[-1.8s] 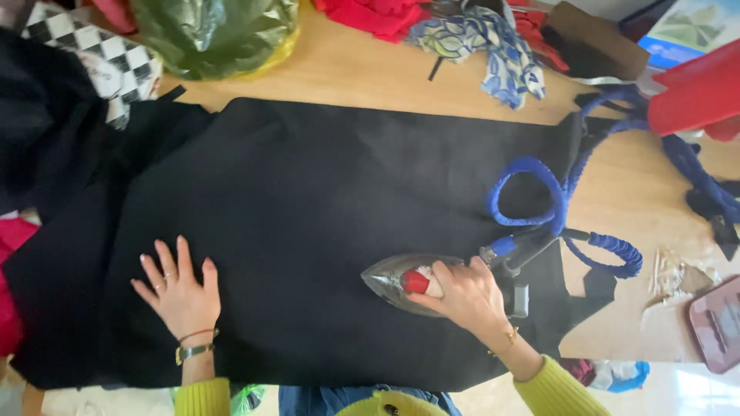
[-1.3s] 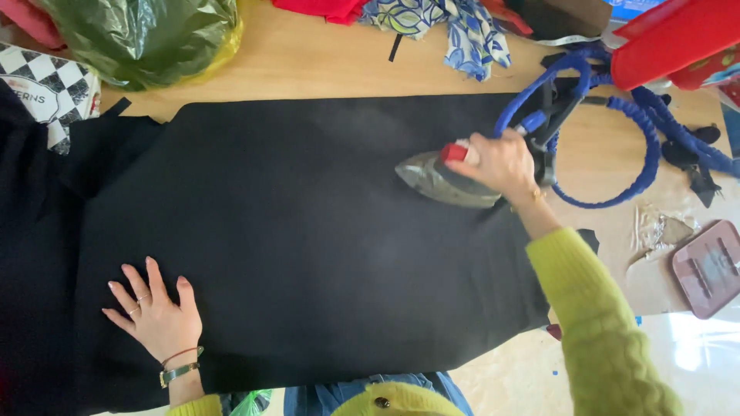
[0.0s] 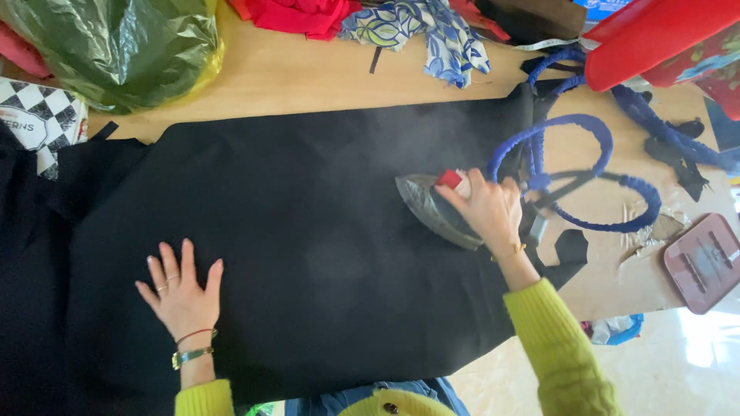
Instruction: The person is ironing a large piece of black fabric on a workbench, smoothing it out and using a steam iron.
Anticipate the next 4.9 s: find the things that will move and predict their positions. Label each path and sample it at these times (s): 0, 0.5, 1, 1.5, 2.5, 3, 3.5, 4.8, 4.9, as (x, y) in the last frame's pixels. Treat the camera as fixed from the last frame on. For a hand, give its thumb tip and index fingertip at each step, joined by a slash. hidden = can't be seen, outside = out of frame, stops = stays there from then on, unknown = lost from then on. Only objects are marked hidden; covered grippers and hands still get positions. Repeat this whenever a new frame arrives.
steam iron with red handle: (460, 208) (461, 144) (455, 127) (422, 205) (319, 143) (315, 218) (360, 306) (372, 253) (383, 276)
left hand: (217, 266)/(185, 244) (183, 280)/(148, 261) (172, 287)/(149, 262) (172, 289)/(148, 261) (169, 291)/(147, 262) stops
right hand: (439, 189)/(471, 186) (435, 121)/(461, 114) (432, 100)/(461, 101) (403, 209)/(429, 187) (277, 124)/(315, 113) (279, 215)/(313, 195) (338, 333)/(358, 298) (343, 255)/(375, 239) (355, 282)/(387, 266)

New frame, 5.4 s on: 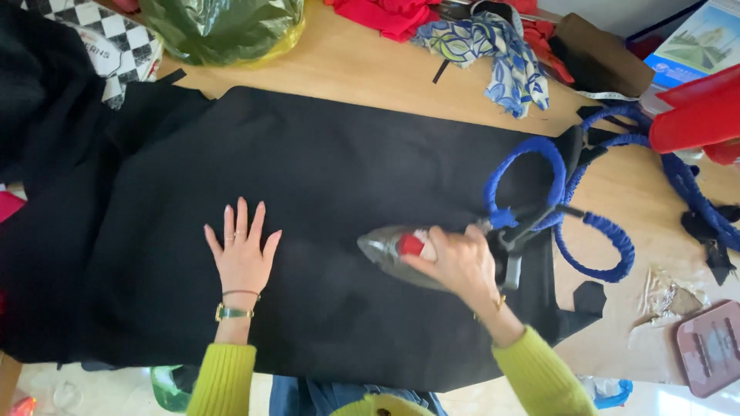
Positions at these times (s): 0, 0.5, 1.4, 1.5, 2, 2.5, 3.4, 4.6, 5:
steam iron with red handle: (428, 255) (417, 164) (353, 129) (352, 128) (353, 132) (354, 212) (401, 209) (405, 203) (405, 203)
blue wrapped steam hose: (562, 202) (562, 202) (562, 202) (562, 202) (562, 202) (562, 202) (562, 202) (631, 126) (562, 155)
left hand: (276, 231)/(258, 203) (194, 244)/(172, 220) (189, 246)/(170, 221) (189, 247)/(170, 221) (191, 246)/(172, 220) (192, 246)/(170, 219) (188, 247)/(168, 221) (391, 318)/(383, 282) (409, 329)/(408, 294)
right hand: (403, 255)/(436, 244) (389, 148)/(421, 142) (312, 110)/(348, 104) (311, 109)/(347, 103) (312, 115)/(350, 108) (314, 213)/(350, 197) (377, 208)/(412, 192) (656, 135)/(644, 126) (522, 173)/(534, 164)

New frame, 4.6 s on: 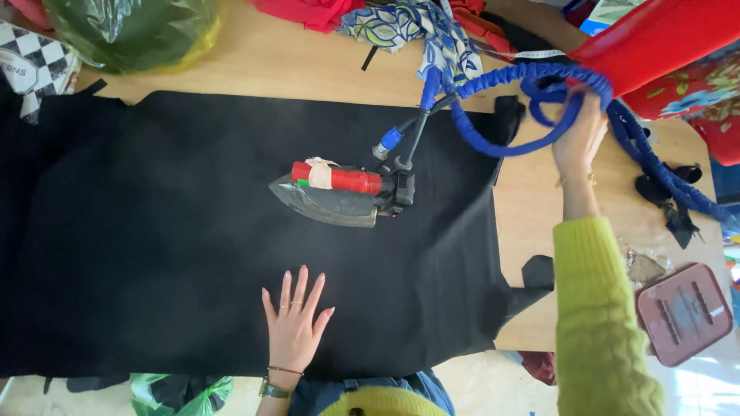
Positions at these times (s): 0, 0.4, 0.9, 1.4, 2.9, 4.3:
steam iron with red handle: (341, 193) (341, 193) (341, 193) (341, 193) (418, 262) (446, 288)
blue wrapped steam hose: (543, 92) (492, 130) stops
left hand: (336, 310)/(323, 274) (355, 320)/(348, 284) (391, 365)/(407, 334) (380, 366)/(396, 347) (154, 228)/(130, 206) (145, 226)/(123, 203)
right hand: (576, 100)/(566, 94) (465, 155)/(478, 144) (472, 224)/(486, 213) (445, 280)/(456, 256) (402, 244)/(428, 232) (431, 284)/(450, 267)

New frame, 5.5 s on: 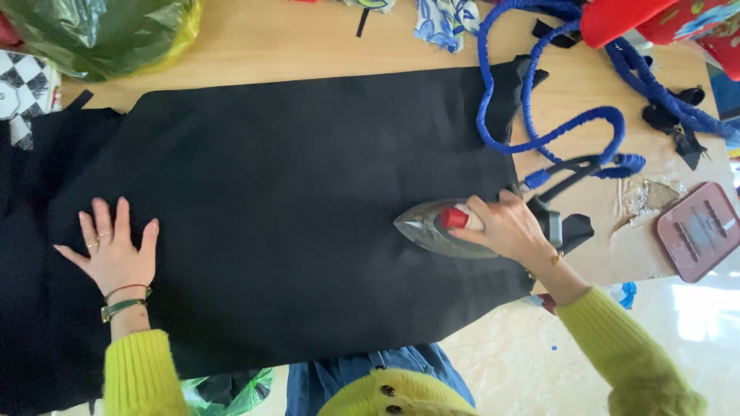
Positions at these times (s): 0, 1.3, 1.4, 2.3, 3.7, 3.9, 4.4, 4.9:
steam iron with red handle: (465, 228) (406, 113) (408, 106) (349, 128) (443, 271) (448, 259) (442, 216) (447, 162)
left hand: (153, 223)/(122, 201) (198, 237)/(170, 213) (202, 237)/(175, 214) (197, 235)/(170, 212) (198, 236)/(170, 212) (225, 236)/(193, 211) (233, 236)/(210, 211) (211, 234)/(182, 212)
right hand: (453, 232)/(475, 212) (382, 92)/(408, 81) (386, 84)/(410, 72) (318, 110)/(350, 99) (425, 296)/(449, 270) (431, 280)/(453, 256) (425, 208)/(455, 201) (429, 131)/(462, 139)

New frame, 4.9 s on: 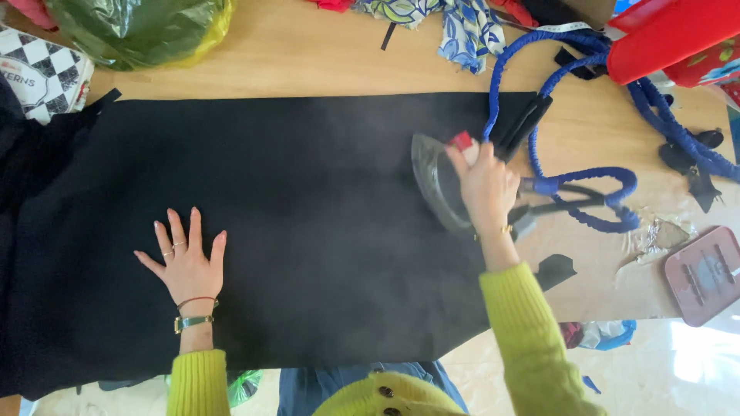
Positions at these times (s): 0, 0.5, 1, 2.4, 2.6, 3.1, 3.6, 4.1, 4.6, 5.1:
steam iron with red handle: (462, 183) (465, 150) (438, 230) (430, 286) (424, 275) (391, 162) (293, 143) (280, 137) (279, 136) (300, 136)
right hand: (448, 151)/(480, 161) (453, 109)/(478, 125) (421, 215)/(452, 213) (406, 304)/(433, 282) (401, 284)/(430, 267) (368, 158)/(396, 140) (253, 124)/(293, 116) (236, 118)/(276, 109) (236, 117)/(274, 108) (259, 116)/(298, 109)

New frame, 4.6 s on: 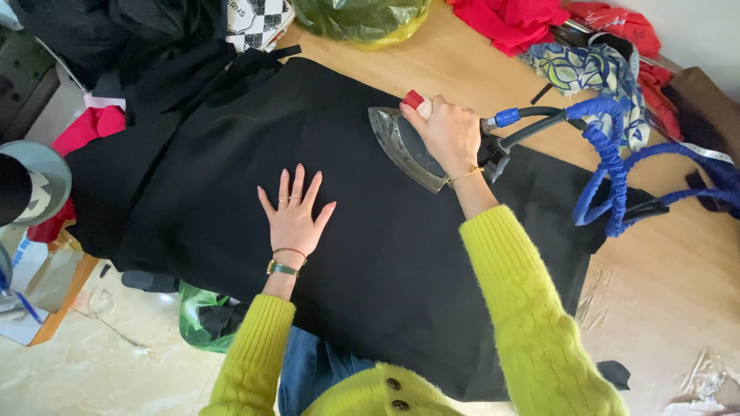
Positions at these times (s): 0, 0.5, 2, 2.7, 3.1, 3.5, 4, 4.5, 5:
steam iron with red handle: (425, 141) (444, 149) (464, 161) (471, 164) (549, 191) (547, 239) (525, 271) (558, 193) (544, 207)
right hand: (402, 110)/(431, 115) (422, 118)/(452, 124) (441, 129)/(469, 135) (447, 138)/(477, 138) (532, 163)/(556, 162) (533, 221)/(559, 223) (506, 264)/(538, 262) (546, 172)/(572, 168) (528, 194)/(557, 187)

